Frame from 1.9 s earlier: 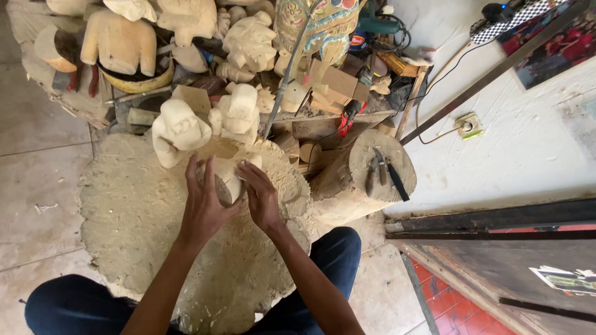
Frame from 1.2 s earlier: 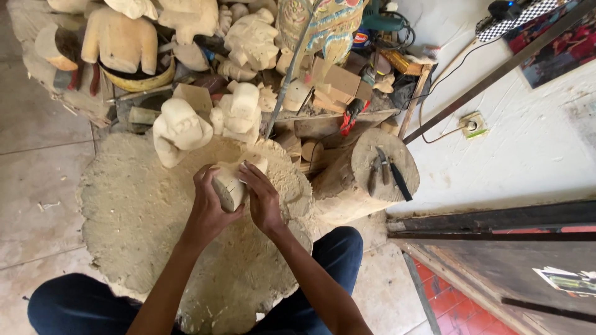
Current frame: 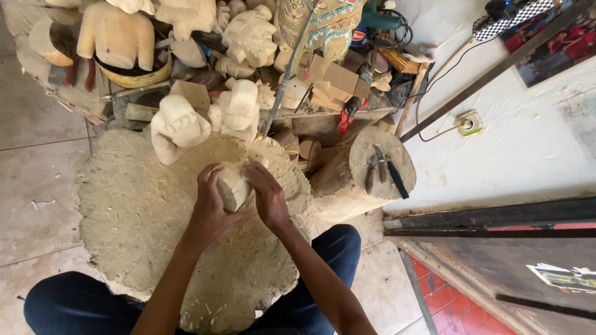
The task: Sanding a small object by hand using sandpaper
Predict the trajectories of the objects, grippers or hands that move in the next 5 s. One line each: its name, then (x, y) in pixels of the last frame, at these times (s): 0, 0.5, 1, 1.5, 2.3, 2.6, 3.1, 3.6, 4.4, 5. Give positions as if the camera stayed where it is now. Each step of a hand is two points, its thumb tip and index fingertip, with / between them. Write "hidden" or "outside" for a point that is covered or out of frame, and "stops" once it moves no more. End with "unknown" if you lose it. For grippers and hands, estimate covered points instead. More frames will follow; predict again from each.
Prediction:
small carved wooden figurine: (236, 182) (233, 185) (235, 184) (238, 184) (233, 168) (230, 171) (235, 170) (232, 173) (240, 170) (229, 172)
small piece of sandpaper: (246, 167) hidden hidden hidden hidden (227, 176) (228, 175) (249, 160) (231, 167) (235, 170)
left hand: (243, 208)/(225, 167) (243, 210)/(216, 164) (244, 211)/(226, 164) (245, 212)/(228, 162) (238, 191)/(224, 146) (223, 211)/(223, 144) (210, 152)/(226, 144) (205, 154)/(223, 145) (218, 158)/(231, 146) (205, 154)/(221, 140)
right hand: (249, 179)/(241, 172) (245, 182)/(236, 174) (247, 181)/(236, 173) (256, 181)/(247, 174) (256, 183)/(241, 176) (235, 192)/(221, 188) (234, 192)/(222, 191) (256, 173)/(244, 169) (237, 190)/(225, 183) (238, 189)/(225, 183)

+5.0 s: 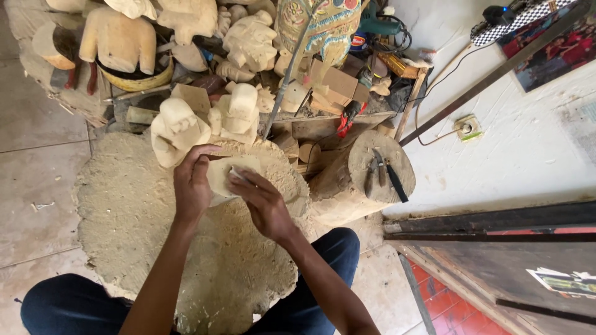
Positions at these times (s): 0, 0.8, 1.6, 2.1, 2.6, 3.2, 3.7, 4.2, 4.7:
small carved wooden figurine: (228, 175) (228, 178) (228, 178) (226, 178) (227, 178) (221, 190) (222, 187) (222, 170) (226, 166)
small piece of sandpaper: (235, 173) (240, 163) (247, 162) (240, 170) (260, 163) (234, 173) (253, 168) (250, 156) (255, 156)
left hand: (205, 158)/(221, 143) (205, 160)/(222, 146) (201, 166)/(218, 151) (201, 160)/(216, 146) (193, 169)/(208, 150) (235, 151)/(235, 133) (211, 154)/(221, 148) (202, 171)/(206, 140) (238, 184)/(207, 136)
right hand: (237, 192)/(224, 187) (248, 179)/(238, 174) (253, 177)/(241, 169) (248, 182)/(235, 177) (269, 178)/(257, 164) (247, 184)/(231, 183) (265, 182)/(250, 174) (261, 172)/(248, 163) (268, 170)/(253, 160)

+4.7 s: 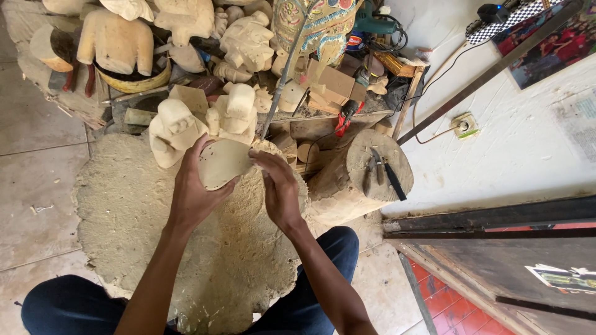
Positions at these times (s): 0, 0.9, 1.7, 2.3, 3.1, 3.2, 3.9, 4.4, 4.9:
small carved wooden figurine: (223, 164) (230, 167) (227, 168) (226, 167) (237, 167) (231, 169) (235, 168) (232, 171) (229, 168)
small piece of sandpaper: (252, 154) hidden hidden hidden (224, 162) (225, 162) (229, 160) (229, 163) (230, 166)
left hand: (236, 182)/(205, 134) (243, 188)/(222, 144) (236, 190)/(213, 146) (238, 189)/(215, 144) (239, 193)/(214, 140) (241, 192)/(214, 139) (242, 191)/(225, 146) (243, 191)/(223, 147) (237, 191)/(216, 147)
right hand: (266, 168)/(251, 158) (251, 170)/(236, 163) (258, 169)/(244, 161) (242, 171)/(231, 163) (232, 184)/(217, 177) (249, 168)/(238, 160) (234, 179)/(221, 172) (256, 169)/(243, 161) (259, 167)/(247, 160)

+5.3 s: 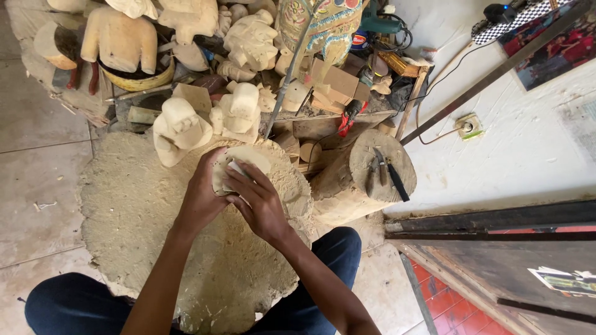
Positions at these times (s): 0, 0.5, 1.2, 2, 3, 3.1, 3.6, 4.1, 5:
small piece of sandpaper: (234, 168) (234, 173) (222, 168) (254, 155) (246, 166) (254, 160) (234, 177) (232, 170) (227, 174)
right hand: (224, 196)/(222, 179) (236, 194)/(226, 188) (230, 181)/(220, 177) (258, 169)/(251, 162) (243, 185)/(237, 180) (255, 172)/(249, 165) (228, 197)/(224, 184) (232, 187)/(224, 180) (233, 185)/(228, 180)

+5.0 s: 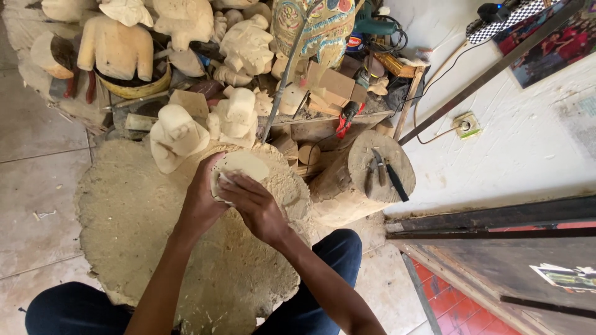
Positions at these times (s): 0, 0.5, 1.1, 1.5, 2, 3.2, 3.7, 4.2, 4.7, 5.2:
small carved wooden figurine: (238, 172) (233, 174) (234, 175) (232, 174) (231, 173) (231, 173) (227, 181) (224, 187) (232, 183) (227, 194)
small piece of sandpaper: (224, 179) (251, 162) (233, 172) (242, 171) (239, 170) (255, 176) (237, 190) (232, 183) (259, 170) (238, 180)
left hand: (239, 198)/(222, 152) (243, 198)/(221, 153) (244, 199)/(224, 154) (244, 195)/(222, 150) (242, 196)/(221, 152) (212, 159)/(212, 144) (214, 167)/(223, 158) (213, 163)/(222, 153) (218, 165)/(203, 153) (208, 164)/(211, 166)
right hand: (231, 190)/(226, 184) (255, 173)/(247, 168) (234, 184)/(228, 179) (244, 183)/(235, 178) (239, 182)/(230, 179) (252, 192)/(246, 185) (237, 203)/(232, 195) (236, 198)/(228, 193) (260, 174)/(251, 167) (247, 196)/(239, 187)

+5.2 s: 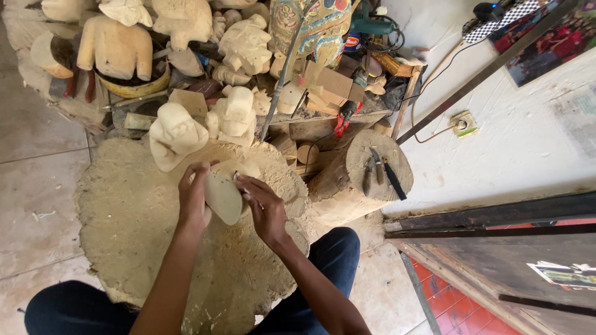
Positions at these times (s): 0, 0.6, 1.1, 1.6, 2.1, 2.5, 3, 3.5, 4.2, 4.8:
small piece of sandpaper: (237, 177) (224, 199) (215, 192) (232, 179) (238, 173) (241, 171) (233, 185) (233, 179) (233, 174) (234, 187)
left hand: (207, 161)/(210, 164) (206, 178)/(212, 173) (209, 174)/(211, 167) (207, 174)/(210, 168) (209, 173)/(211, 166) (214, 174)/(212, 169) (217, 178)/(216, 163) (220, 179)/(216, 167) (241, 226)/(220, 167) (237, 222)/(222, 168)
right hand: (246, 193)/(238, 184) (229, 212)/(223, 204) (220, 204)/(214, 197) (232, 195)/(225, 187) (240, 181)/(233, 175) (246, 179)/(239, 173) (235, 194)/(231, 188) (233, 189)/(228, 179) (236, 186)/(228, 177) (232, 203)/(223, 195)

